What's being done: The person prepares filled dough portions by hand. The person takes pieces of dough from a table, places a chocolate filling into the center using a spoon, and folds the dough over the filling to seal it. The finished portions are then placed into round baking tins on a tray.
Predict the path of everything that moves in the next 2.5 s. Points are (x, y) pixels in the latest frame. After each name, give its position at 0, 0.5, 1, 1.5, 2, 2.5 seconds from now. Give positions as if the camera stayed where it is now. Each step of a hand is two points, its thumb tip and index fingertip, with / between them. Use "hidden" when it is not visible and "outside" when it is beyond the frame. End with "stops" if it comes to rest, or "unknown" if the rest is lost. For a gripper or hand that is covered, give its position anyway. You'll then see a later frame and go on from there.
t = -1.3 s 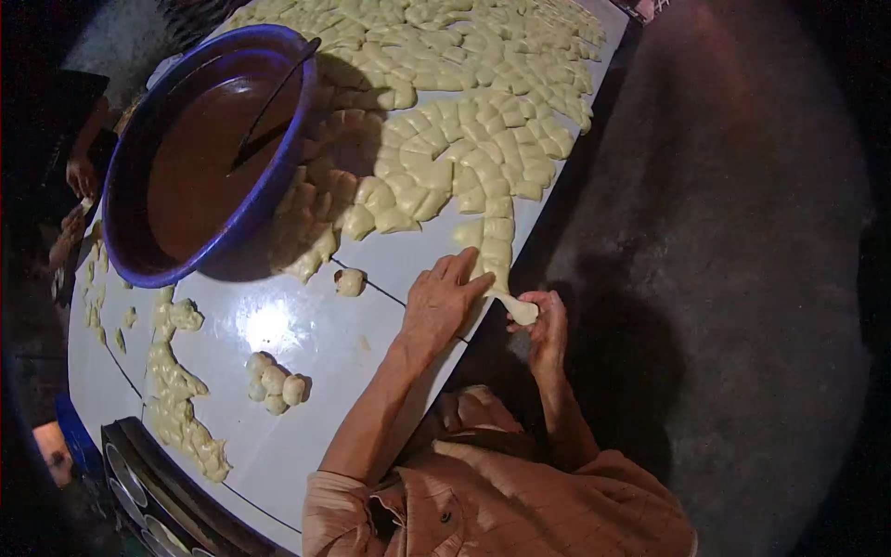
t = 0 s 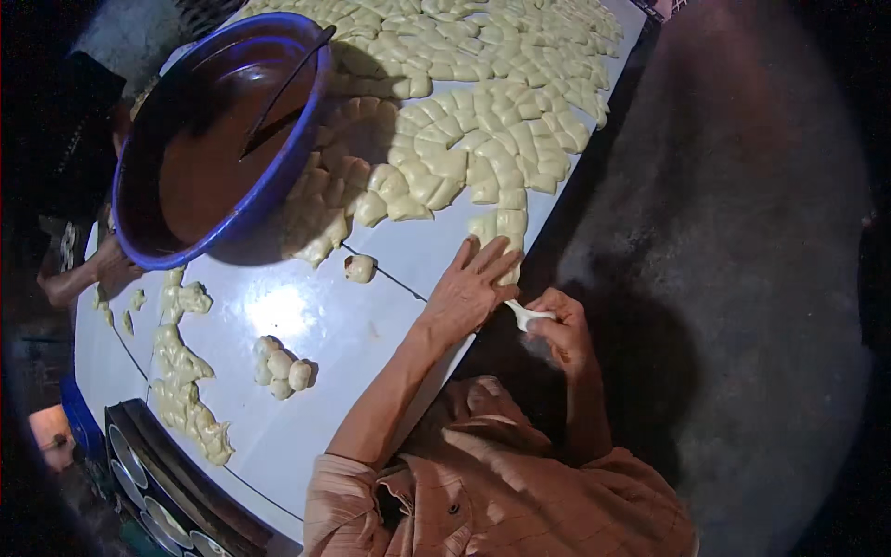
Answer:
small pale dough piece: (530, 317) (475, 293) (350, 312) (227, 184) (213, 207) (230, 294)
left hand: (499, 296)/(509, 292) (472, 314)/(460, 273) (377, 333)/(286, 263) (297, 298)/(293, 275) (257, 290)/(260, 269) (217, 313)/(235, 289)
right hand: (532, 320)/(534, 313) (487, 292)/(476, 276) (345, 308)/(347, 280) (214, 180)/(226, 177) (188, 198)/(201, 202) (215, 273)/(216, 268)

